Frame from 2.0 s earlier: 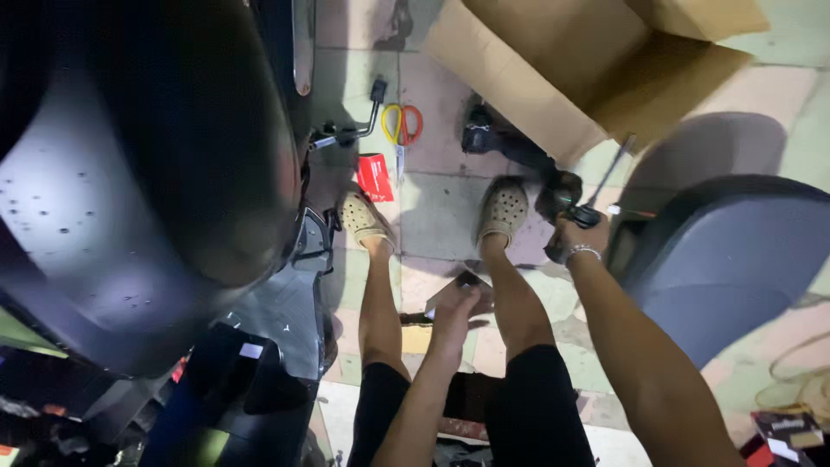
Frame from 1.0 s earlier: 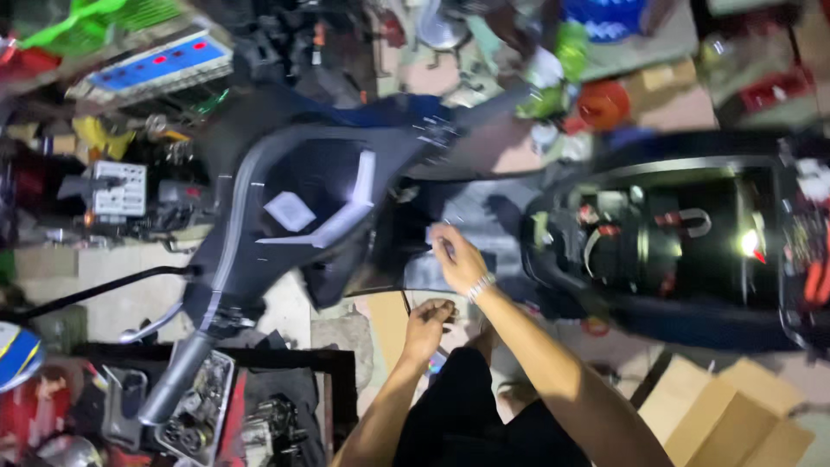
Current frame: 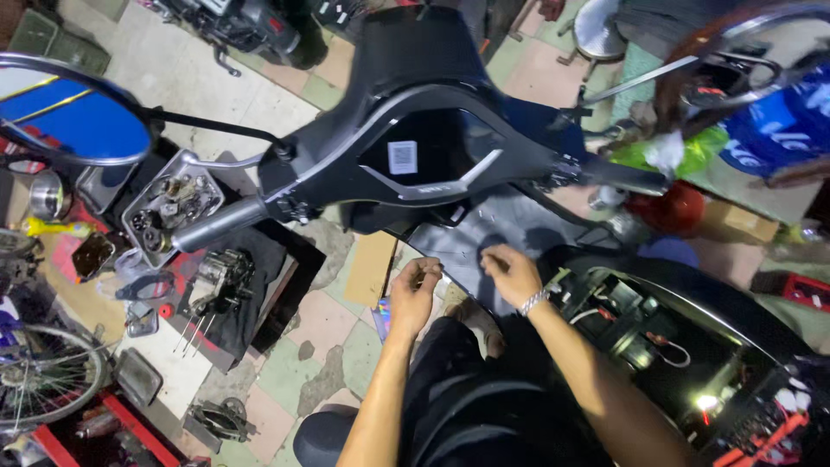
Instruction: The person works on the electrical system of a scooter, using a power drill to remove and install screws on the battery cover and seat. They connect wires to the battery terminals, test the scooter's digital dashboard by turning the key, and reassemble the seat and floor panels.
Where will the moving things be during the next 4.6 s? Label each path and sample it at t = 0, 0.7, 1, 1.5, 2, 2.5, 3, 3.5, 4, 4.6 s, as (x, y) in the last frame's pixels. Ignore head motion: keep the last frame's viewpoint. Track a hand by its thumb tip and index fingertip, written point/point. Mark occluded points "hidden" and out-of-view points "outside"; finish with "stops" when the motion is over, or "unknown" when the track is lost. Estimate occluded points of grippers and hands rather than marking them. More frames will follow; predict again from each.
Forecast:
black-headed key with card tag: (428, 270) (563, 334) hidden hidden hidden hidden hidden hidden hidden hidden
small black work light: (707, 403) (707, 403) (707, 403) (678, 382) (739, 409) outside outside outside outside hidden
left hand: (436, 271)/(438, 265) (573, 348)/(576, 341) (623, 390)/(624, 386) (673, 392)/(673, 378) (717, 413)/(722, 385) outside outside outside outside outside/(763, 451)
right hand: (485, 257)/(484, 251) (668, 425)/(676, 422) (734, 466)/(741, 458) (709, 428)/(682, 417) outside/(799, 451) outside outside outside outside outside

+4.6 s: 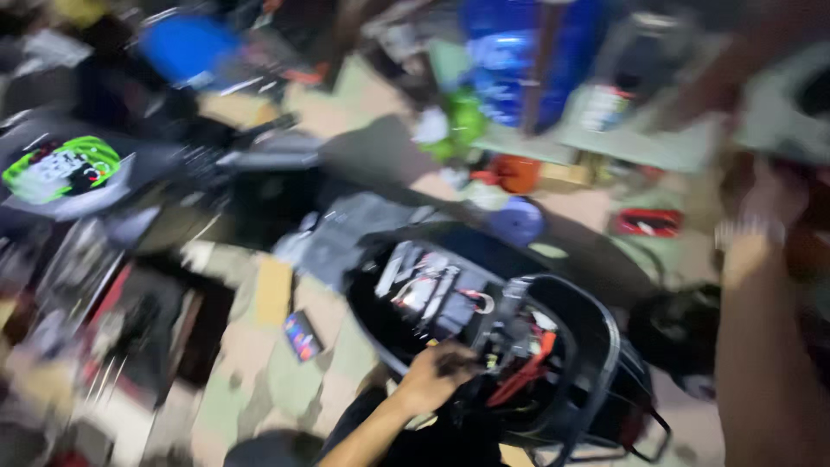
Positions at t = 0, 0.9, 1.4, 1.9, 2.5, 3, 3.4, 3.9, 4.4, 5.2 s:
black-headed key with card tag: hidden hidden hidden hidden (212, 385) (261, 411) (165, 366) hidden hidden hidden
black scooter handlebar with dashboard: (62, 171) (68, 168) (70, 163) (66, 167) (66, 167) (66, 167) (66, 167) (66, 167) (56, 171) (82, 174)
left hand: (469, 375)/(473, 360) (2, 256)/outside outside (1, 263)/outside (213, 383)/(220, 374) (253, 411)/(260, 404) (140, 370)/(147, 358) outside outside (65, 114)/(64, 93)
right hand: (756, 169)/(757, 172) (232, 192)/(241, 132) (236, 184)/(238, 128) (169, 286)/(170, 266) (243, 397)/(252, 379) (269, 430)/(279, 413) (195, 377)/(203, 358) (135, 311)/(139, 297) (97, 282)/(105, 268) (103, 125)/(110, 107)

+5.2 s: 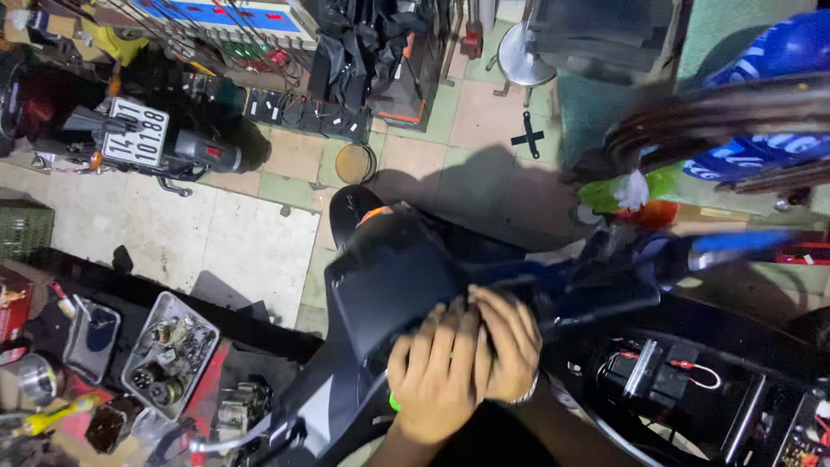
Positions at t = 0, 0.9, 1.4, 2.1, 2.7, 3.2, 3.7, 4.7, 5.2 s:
black scooter handlebar with dashboard: (447, 383) (461, 369) (499, 356) (447, 348) (437, 329) (437, 347) (448, 375) stops
left hand: (478, 336)/(466, 307) (477, 350)/(470, 329) (535, 368)/(530, 358) (352, 455)/(281, 444) outside/(275, 466) (375, 464)/(287, 464) outside outside/(290, 465) outside
right hand: (478, 324)/(481, 298) (476, 330)/(475, 304) (474, 335)/(485, 301) (506, 373)/(533, 345) (569, 330)/(593, 292) (561, 344)/(596, 296) (486, 422)/(501, 392) (439, 437)/(433, 432) (439, 431)/(434, 426)

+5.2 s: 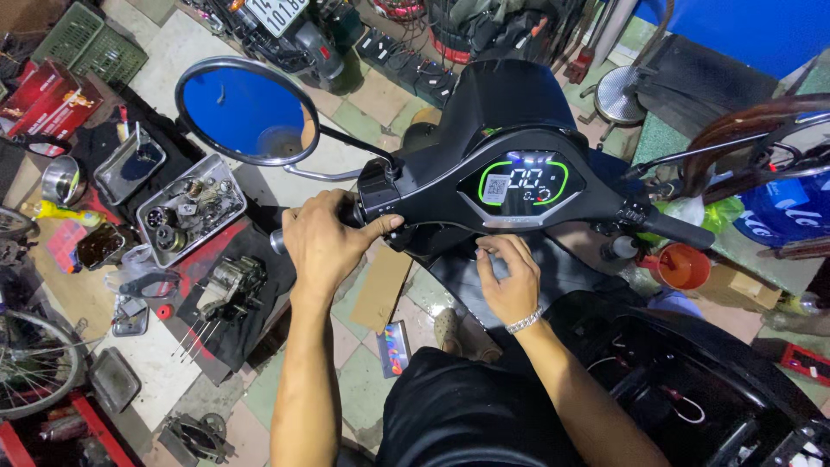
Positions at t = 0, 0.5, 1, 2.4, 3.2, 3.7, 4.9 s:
left hand: (399, 222)/(351, 209) (404, 244)/(355, 191) (395, 244)/(354, 199) (618, 203)/(625, 145) (625, 210)/(626, 151) (618, 205)/(625, 152) (610, 281)/(605, 245)
right hand: (482, 250)/(481, 241) (604, 239)/(641, 207) (632, 230)/(650, 171) (651, 185)/(648, 143) (651, 186)/(649, 144) (653, 186)/(649, 144) (603, 246)/(620, 225)

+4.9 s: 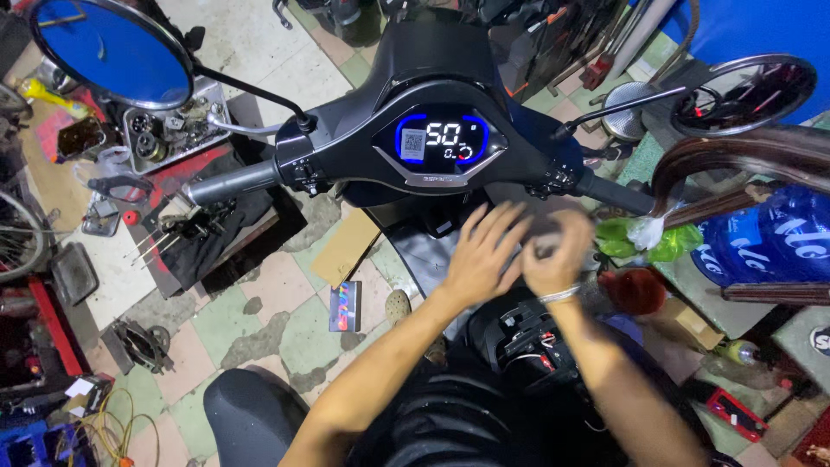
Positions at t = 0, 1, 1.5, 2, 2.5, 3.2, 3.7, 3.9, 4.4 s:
scooter key with card tag: hidden hidden (493, 231) (450, 302) (450, 165) (492, 171) (535, 186) (522, 201) (486, 182)
black-headed key with card tag: hidden hidden hidden hidden hidden hidden (450, 257) (438, 241) (439, 171)
left hand: (519, 259)/(520, 221) (434, 311)/(428, 300) (455, 300)/(440, 274) (451, 290)/(451, 276) (421, 260)/(418, 251) (459, 280)/(442, 241) (455, 268)/(454, 253) (430, 248)/(427, 236) (423, 168)/(414, 170)
right hand: (531, 230)/(549, 212) (468, 154)/(473, 158) (496, 225)/(494, 238) (492, 278)/(482, 285) (460, 186)/(457, 196) (510, 192)/(496, 198) (545, 197)/(530, 203) (526, 207)/(512, 212) (465, 196)/(472, 192)

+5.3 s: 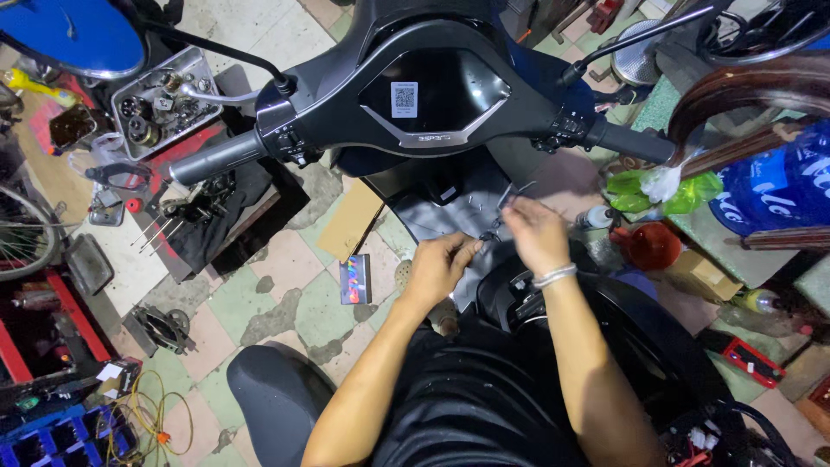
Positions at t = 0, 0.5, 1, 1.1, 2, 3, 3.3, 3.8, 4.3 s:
scooter key with card tag: (516, 195) (491, 169) (469, 173) (473, 177) hidden (532, 189) stops
black-headed key with card tag: (477, 243) (440, 204) (415, 253) (413, 259) (400, 273) (418, 246) (445, 232) (455, 221) (478, 209)
left hand: (480, 246)/(476, 250) (440, 191)/(443, 193) (420, 243)/(423, 241) (417, 251)/(422, 248) (407, 268)/(415, 268) (423, 258)/(426, 255) (439, 239)/(446, 231) (453, 233)/(455, 208) (477, 215)/(482, 202)
right hand: (511, 205)/(511, 197) (499, 162)/(491, 181) (479, 141)/(477, 149) (478, 134)/(474, 141) (469, 272)/(466, 276) (429, 321)/(431, 322) (432, 291)/(434, 289) (437, 277)/(438, 277) (431, 292)/(433, 293)

